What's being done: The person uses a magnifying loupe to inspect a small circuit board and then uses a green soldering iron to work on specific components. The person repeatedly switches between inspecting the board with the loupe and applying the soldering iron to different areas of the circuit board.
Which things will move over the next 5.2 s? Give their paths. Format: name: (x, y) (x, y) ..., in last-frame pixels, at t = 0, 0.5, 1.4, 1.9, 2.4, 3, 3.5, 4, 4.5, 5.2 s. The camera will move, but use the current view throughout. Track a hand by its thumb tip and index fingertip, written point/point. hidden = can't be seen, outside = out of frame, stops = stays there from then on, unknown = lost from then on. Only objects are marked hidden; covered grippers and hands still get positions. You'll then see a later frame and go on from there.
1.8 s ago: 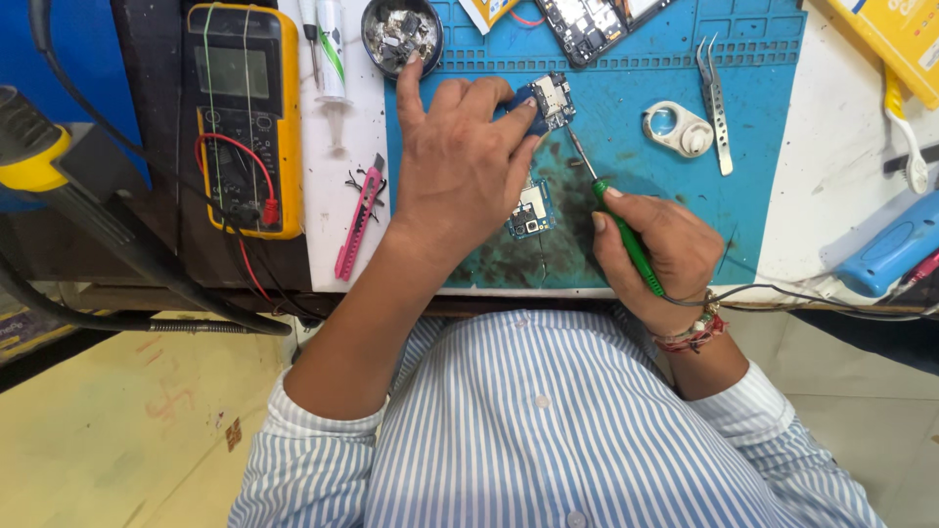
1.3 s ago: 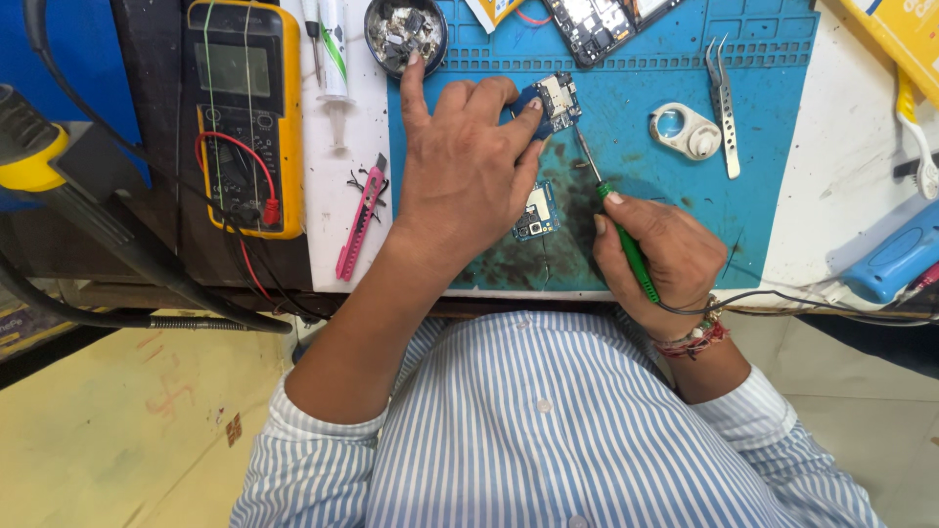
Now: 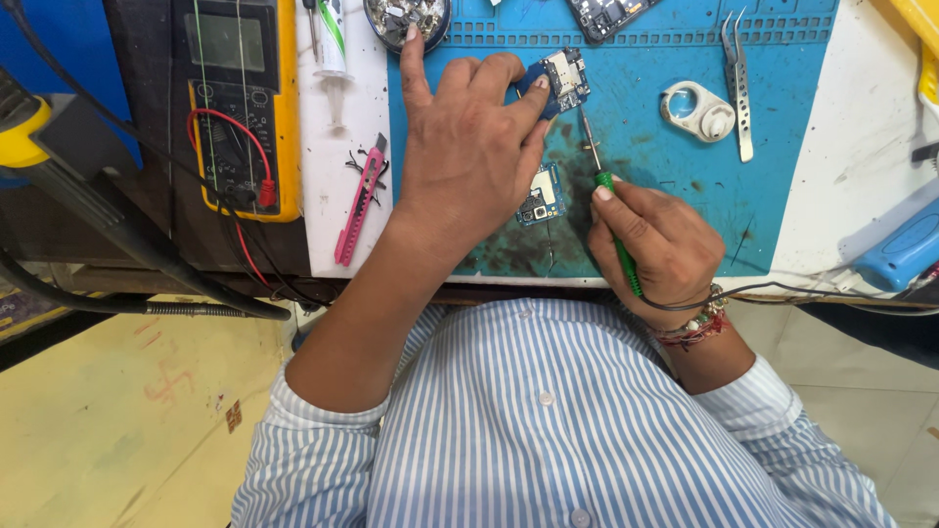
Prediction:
green soldering iron: (610, 202) (611, 201) (608, 204) (609, 204) (609, 204) (652, 248) (630, 269) stops
left hand: (546, 128)/(543, 86) (546, 129)/(541, 87) (547, 128)/(542, 89) (547, 128)/(543, 89) (548, 129)/(543, 89) (530, 198)/(534, 177) (538, 228)/(532, 209) (544, 215)/(538, 194) stops
right hand: (598, 214)/(600, 188) (599, 214)/(598, 189) (597, 218)/(597, 192) (598, 216)/(598, 192) (599, 217)/(599, 192) (643, 253)/(656, 238) (617, 264)/(635, 254) (614, 259)/(629, 251) stops

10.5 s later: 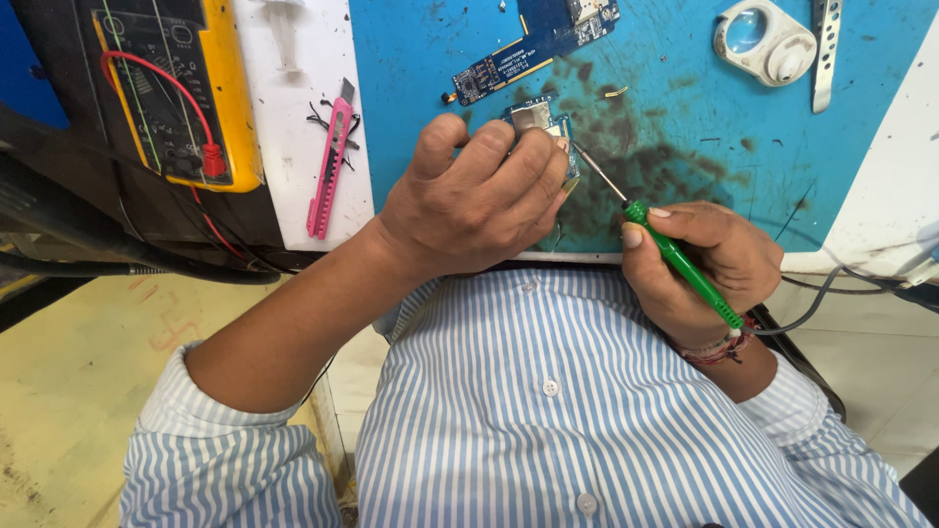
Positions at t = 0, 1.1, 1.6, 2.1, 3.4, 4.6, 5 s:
left hand: (544, 178)/(545, 151) (545, 180)/(546, 152) (554, 190)/(542, 132) (547, 186)/(537, 138) (542, 182)/(546, 144) stops

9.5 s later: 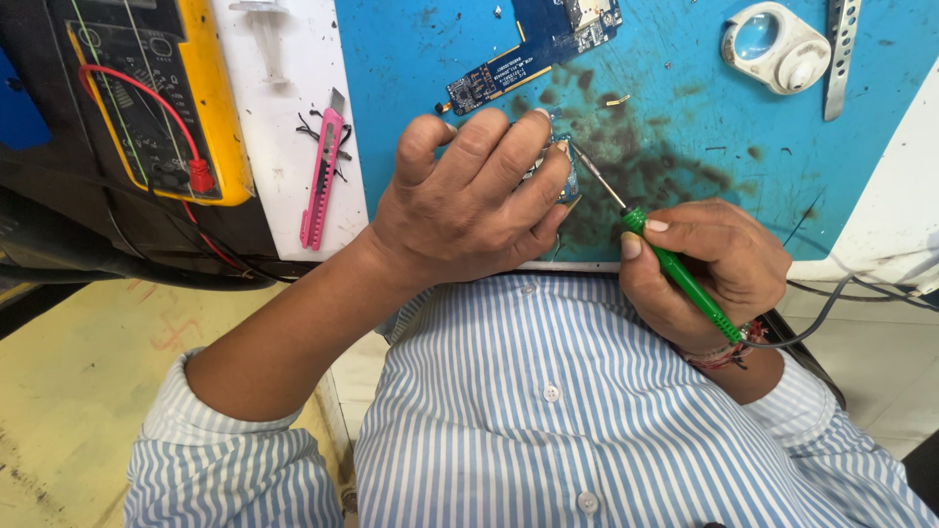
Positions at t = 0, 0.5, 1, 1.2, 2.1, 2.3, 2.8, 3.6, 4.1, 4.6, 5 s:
green soldering iron: (654, 242) (659, 241) (659, 240) (659, 240) (673, 236) (681, 227) (865, 55) (695, 137) (680, 142) stops
white magnifying loupe: (776, 48) (776, 48) (776, 48) (776, 48) (776, 48) (776, 48) (776, 48) (598, 164) (582, 146) (586, 134) (586, 130)
left hand: (542, 197)/(543, 154) (543, 199)/(545, 152) (544, 201)/(541, 150) (542, 200)/(541, 148) (552, 210)/(539, 159) (524, 205)/(494, 200) (543, 226)/(512, 151) (551, 225)/(524, 165) (538, 226)/(506, 174) stops
right hand: (633, 229)/(655, 225) (638, 227)/(663, 224) (641, 227)/(667, 221) (641, 228)/(666, 221) (659, 225)/(685, 218) (679, 228)/(700, 212) (776, 129)/(844, 58) (593, 196)/(649, 149) (572, 208)/(641, 154) stops

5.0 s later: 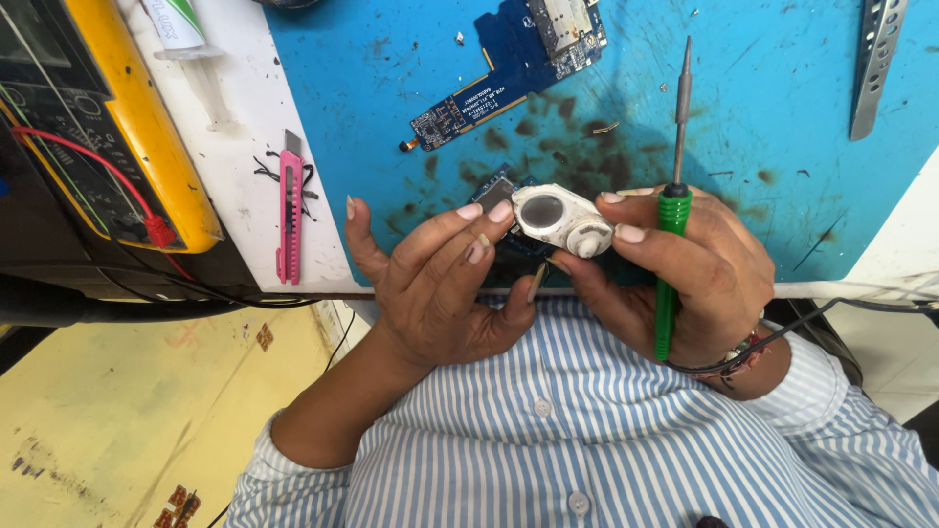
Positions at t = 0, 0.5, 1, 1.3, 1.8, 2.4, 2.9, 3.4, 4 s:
green soldering iron: (675, 201) (679, 204) (677, 203) (676, 204) (815, 184) (791, 210) (880, 245) outside (909, 225)
white magnifying loupe: (562, 220) (567, 226) (566, 229) (566, 231) (674, 187) (739, 164) (893, 129) stops
small square circuit board: (515, 214) (516, 218) (513, 216) (513, 218) (517, 235) (532, 227) (587, 166) (600, 73) (588, 142)
left hand: (528, 274)/(484, 235) (532, 283)/(495, 243) (534, 288)/(498, 245) (534, 289)/(500, 245) (515, 274)/(478, 243) (506, 259)/(514, 150) (559, 205)/(553, 90) (563, 122)/(536, 12) (542, 195)/(497, 102)
right hand: (556, 260)/(624, 223) (559, 265)/(629, 231) (560, 265)/(631, 237) (559, 267)/(631, 237) (672, 212)/(757, 199) (701, 215)/(771, 188) (798, 251)/(903, 218) (846, 258)/outside (752, 261)/(848, 239)

